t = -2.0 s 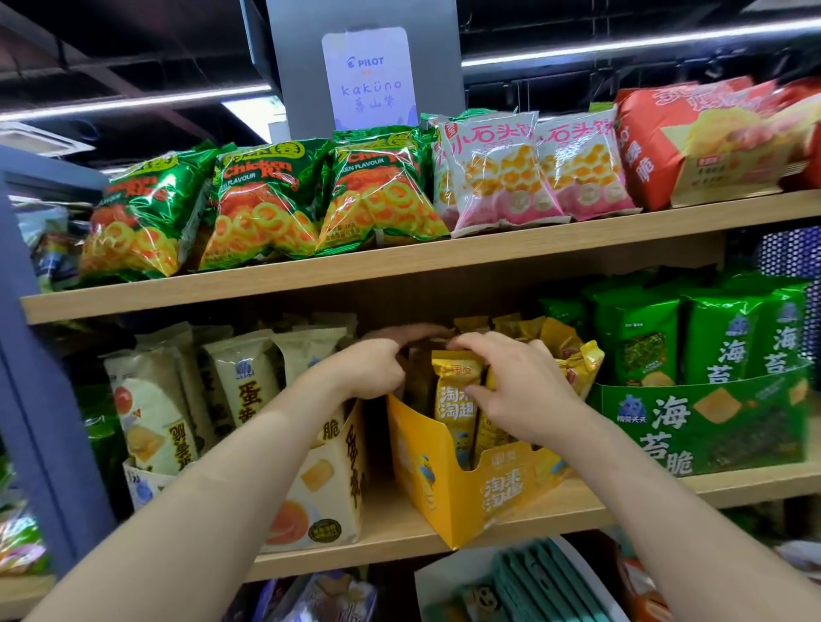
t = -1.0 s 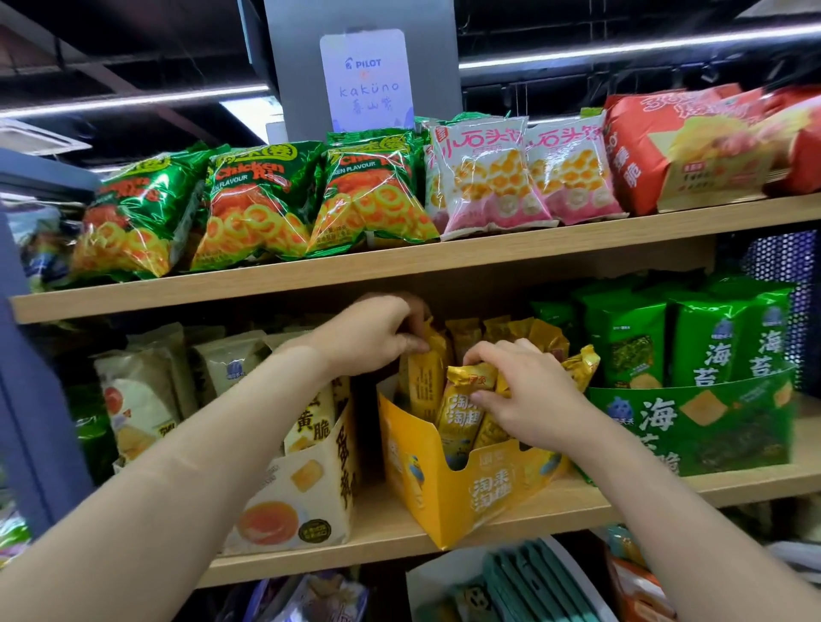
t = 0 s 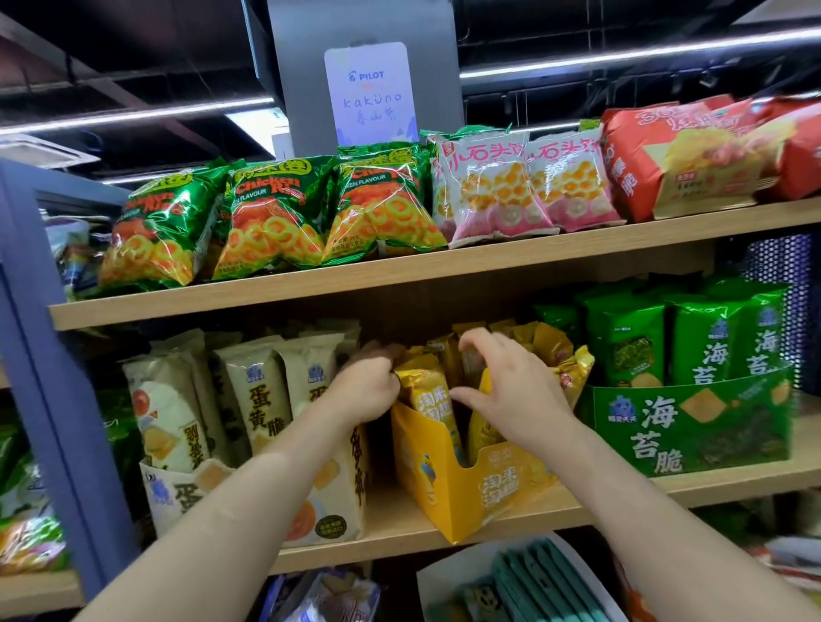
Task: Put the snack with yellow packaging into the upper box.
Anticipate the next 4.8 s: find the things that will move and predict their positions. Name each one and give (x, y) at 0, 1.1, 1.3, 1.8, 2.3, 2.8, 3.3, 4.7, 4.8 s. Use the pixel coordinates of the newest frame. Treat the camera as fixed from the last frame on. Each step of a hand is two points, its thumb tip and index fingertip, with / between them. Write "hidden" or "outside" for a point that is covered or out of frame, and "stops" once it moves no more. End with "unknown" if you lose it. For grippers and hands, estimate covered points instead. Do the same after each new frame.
yellow cardboard display box: (472, 469) (503, 480) (492, 481) (477, 472) stops
yellow cracker packet: (485, 417) (522, 419) (522, 419) (499, 407) (482, 391) hidden hidden hidden hidden
yellow cracker packet: (573, 375) (572, 390) (559, 382) (538, 394) (529, 396) (498, 396) (494, 395) (504, 390) (504, 391)
left hand: (394, 366)/(402, 348) (491, 492)/(472, 465) (442, 474)/(438, 472) (505, 431)/(494, 353) (475, 389)/(456, 341) (450, 370)/(407, 370) (433, 379)/(423, 339) (421, 358)/(430, 328) (417, 367)/(436, 336)
right hand: (446, 383)/(456, 345) (585, 429)/(590, 374) (562, 430)/(579, 355) (503, 398)/(526, 358) (513, 389)/(537, 344) (486, 367)/(499, 337) (517, 408)/(513, 334) (514, 396)/(506, 341) (514, 409)/(507, 343)

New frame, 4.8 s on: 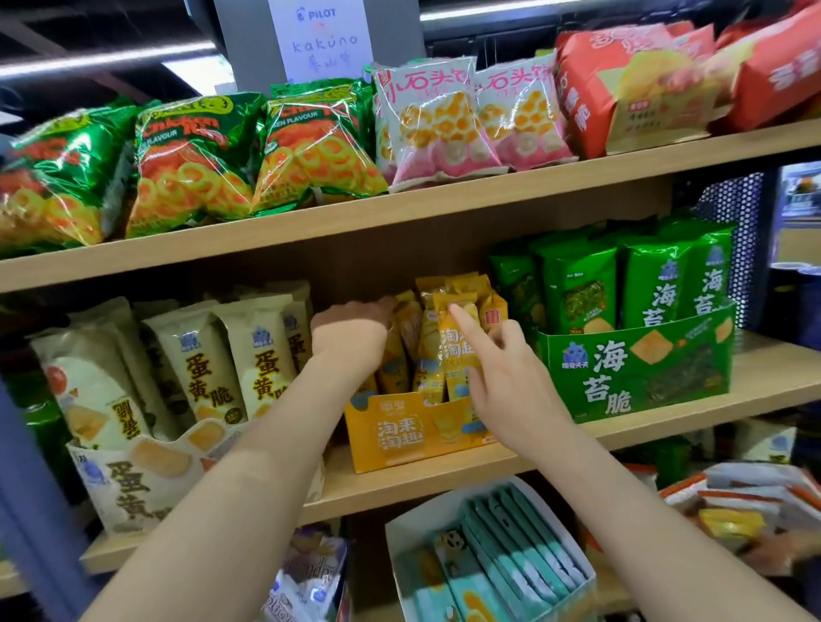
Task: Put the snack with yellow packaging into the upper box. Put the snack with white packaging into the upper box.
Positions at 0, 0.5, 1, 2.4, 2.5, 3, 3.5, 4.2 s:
yellow cracker packet: (731, 526) (744, 531) (751, 534) (738, 451) (667, 432) (536, 315) (515, 304) (470, 314)
left hand: (371, 327)/(391, 294) (479, 358)/(472, 313) (707, 544)/(711, 501) (665, 429)/(658, 378) (574, 402)/(566, 358) (437, 406)/(429, 383) (466, 328)/(455, 291) (387, 385)/(422, 334)
right hand: (469, 364)/(459, 297) (694, 494)/(680, 450) (732, 558)/(727, 490) (614, 472)/(622, 381) (584, 448)/(591, 397) (486, 319)/(506, 291) (469, 325)/(492, 269) (433, 317)/(461, 283)

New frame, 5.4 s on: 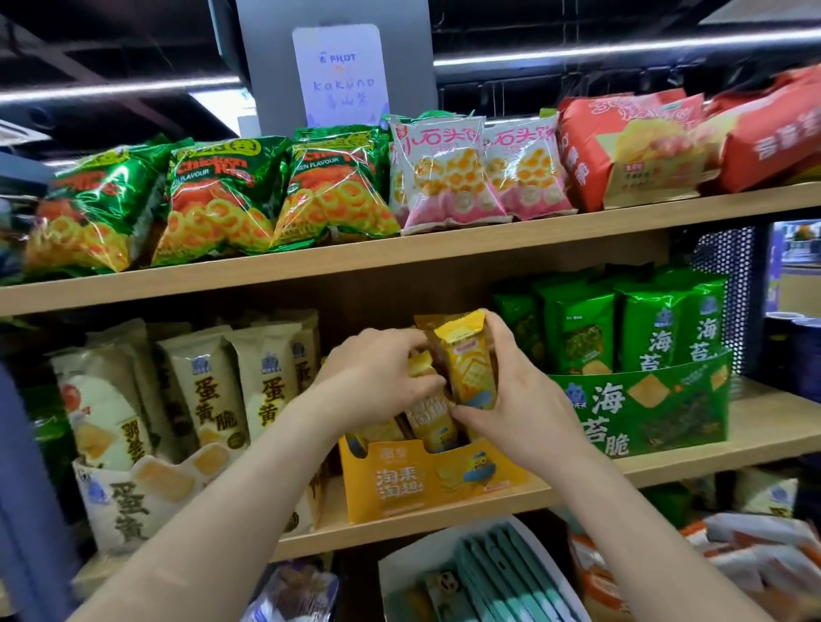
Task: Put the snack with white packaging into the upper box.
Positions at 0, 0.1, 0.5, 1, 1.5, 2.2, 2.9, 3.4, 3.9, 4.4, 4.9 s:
yellow cracker packet: (471, 372) (469, 372) (460, 383) (461, 391) (470, 387) (458, 385) (489, 381) stops
yellow cracker packet: hidden hidden hidden (421, 367) (417, 353) (422, 384) hidden hidden hidden hidden hidden
blue and white wafer box: hidden hidden hidden hidden hidden hidden (285, 620) (285, 620) outside outside outside
left hand: (449, 374)/(440, 342) (435, 369)/(431, 342) (461, 347)/(471, 324) (426, 367)/(406, 357) (390, 295)/(404, 273) (423, 322)/(423, 328) (401, 364)/(385, 354) (321, 445)/(339, 440) outside outside outside
right hand: (448, 408)/(483, 305) (448, 406)/(489, 290) (422, 393)/(456, 352) (437, 385)/(456, 332) (446, 377)/(463, 340) (446, 374)/(460, 348) (459, 383)/(460, 323) (375, 518)/(358, 505) outside outside outside

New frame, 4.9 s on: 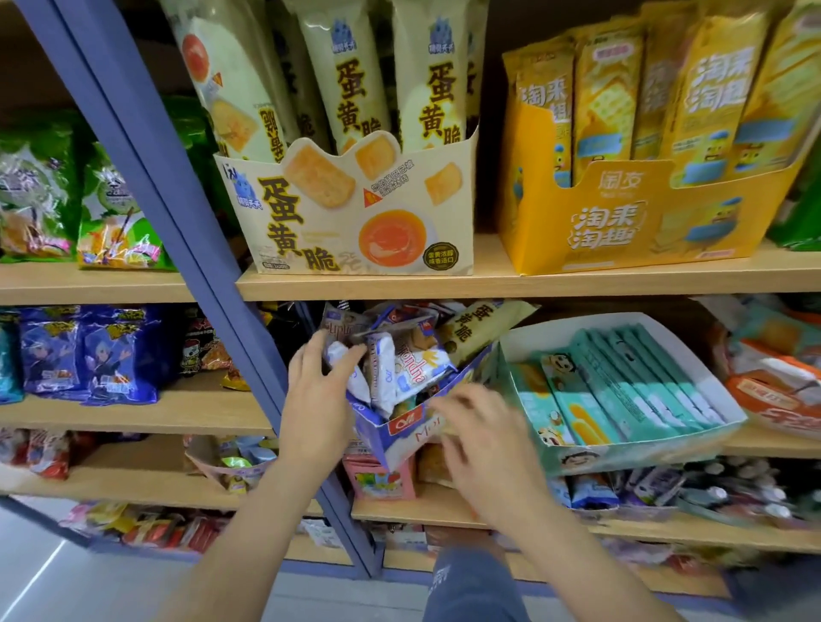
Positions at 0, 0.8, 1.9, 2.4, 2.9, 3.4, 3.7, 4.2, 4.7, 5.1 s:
cream egg-crisp display box: (349, 212) (349, 212) (349, 212) (349, 212) (349, 212) (357, 241) (381, 239) stops
blue and white wafer box: (417, 410) (413, 397) (384, 284) stops
cream egg-crisp packet: (481, 327) (475, 350) (607, 296) hidden outside outside outside outside outside (303, 9)
cream egg-crisp packet: (432, 77) (432, 77) (432, 77) (432, 77) (432, 77) (432, 77) (454, 74) (422, 110) (438, 104) (414, 75)
left hand: (329, 402)/(353, 350) (349, 423)/(357, 395) (570, 389)/(545, 302) (347, 145)/(353, 144) (331, 66)/outside outside (272, 36)/outside (253, 15)/outside outside (279, 55)/outside
right hand: (444, 445)/(430, 402) (495, 347)/(527, 329) (608, 301)/(663, 179) outside (308, 97)/(333, 21) (407, 202)/(411, 191) (431, 69)/(427, 61) (381, 74)/outside (441, 74)/outside (423, 75)/outside

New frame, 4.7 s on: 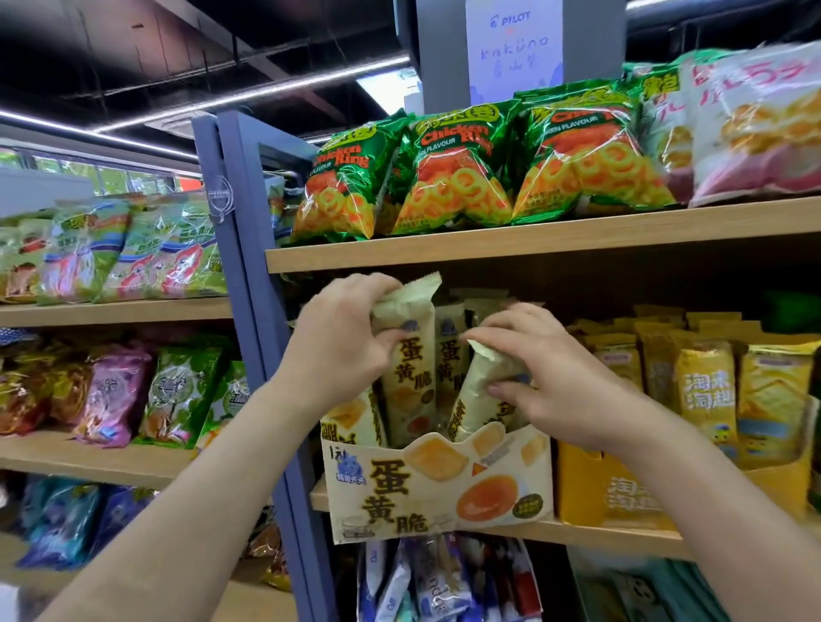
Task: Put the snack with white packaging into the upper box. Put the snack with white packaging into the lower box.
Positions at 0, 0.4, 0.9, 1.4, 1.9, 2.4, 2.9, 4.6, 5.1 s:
cream egg-crisp display box: (439, 485) (439, 485) (442, 490) (419, 527) (416, 521) (407, 501) (437, 521) (414, 523) (414, 523)
cream egg-crisp packet: (408, 359) (398, 361) (393, 372) stops
cream egg-crisp packet: (353, 417) (353, 417) (353, 417) (353, 417) (353, 417) (345, 417) (338, 418) (440, 342) (463, 330)
cream egg-crisp packet: hidden hidden hidden hidden hidden hidden hidden (349, 407) (298, 317)
cream egg-crisp packet: (485, 391) (468, 373) (459, 376) (447, 422) (447, 422) (447, 422) (447, 422) hidden hidden
left hand: (404, 328)/(398, 283) (376, 344)/(369, 299) (422, 492)/(411, 474) (374, 547)/(388, 541) (387, 407)/(392, 349) (424, 398)/(442, 337) (400, 448)/(422, 384) (358, 360)/(344, 310) (299, 257)/(258, 202)
right hand: (487, 381)/(458, 328) (474, 371)/(475, 310) (470, 394)/(464, 333) (455, 461)/(446, 379) (461, 451)/(449, 366) (429, 500)/(435, 464) (487, 509)/(492, 497) (431, 386)/(464, 329) (411, 337)/(446, 314)

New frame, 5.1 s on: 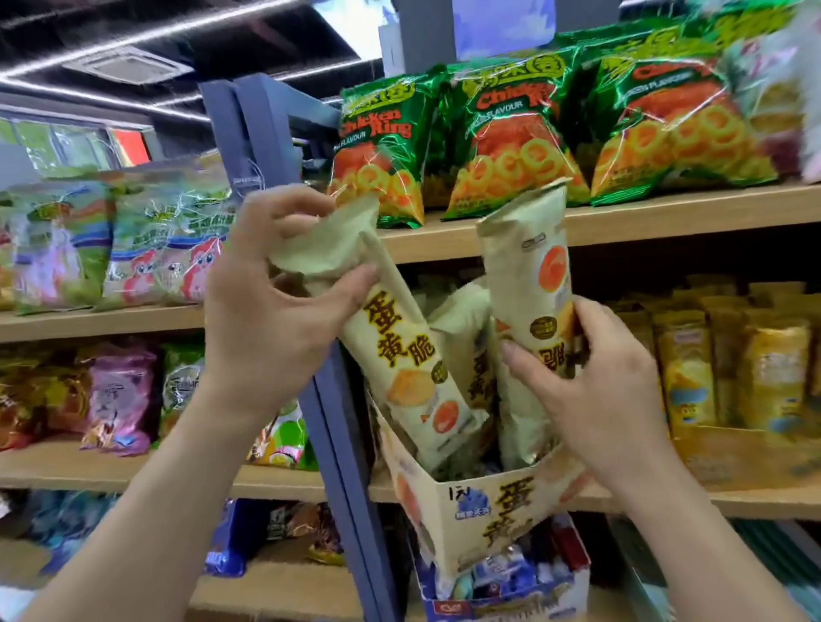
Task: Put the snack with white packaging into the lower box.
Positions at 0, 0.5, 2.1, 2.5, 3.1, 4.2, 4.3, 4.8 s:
cream egg-crisp packet: (532, 321) (613, 418) (543, 508) (600, 489) (606, 492) (458, 351) (443, 364) (459, 361)
cream egg-crisp packet: (391, 340) (477, 331) outside outside outside (520, 263) hidden hidden
white wafer packet: hidden hidden hidden (463, 475) hidden (372, 358) (390, 380) (397, 408)
left hand: (382, 268)/(334, 206) (486, 191)/(422, 95) (532, 396)/(554, 325) (478, 434)/(508, 452) (480, 480)/(489, 481) (340, 294)/(352, 310) (359, 309)/(364, 329) (373, 337)/(375, 349)
right hand: (503, 345)/(530, 312) (689, 374)/(598, 348) (507, 498)/(510, 365) (560, 493)/(539, 388) (573, 507)/(547, 396) (427, 404)/(499, 284) (419, 436)/(450, 329) (462, 378)/(475, 305)

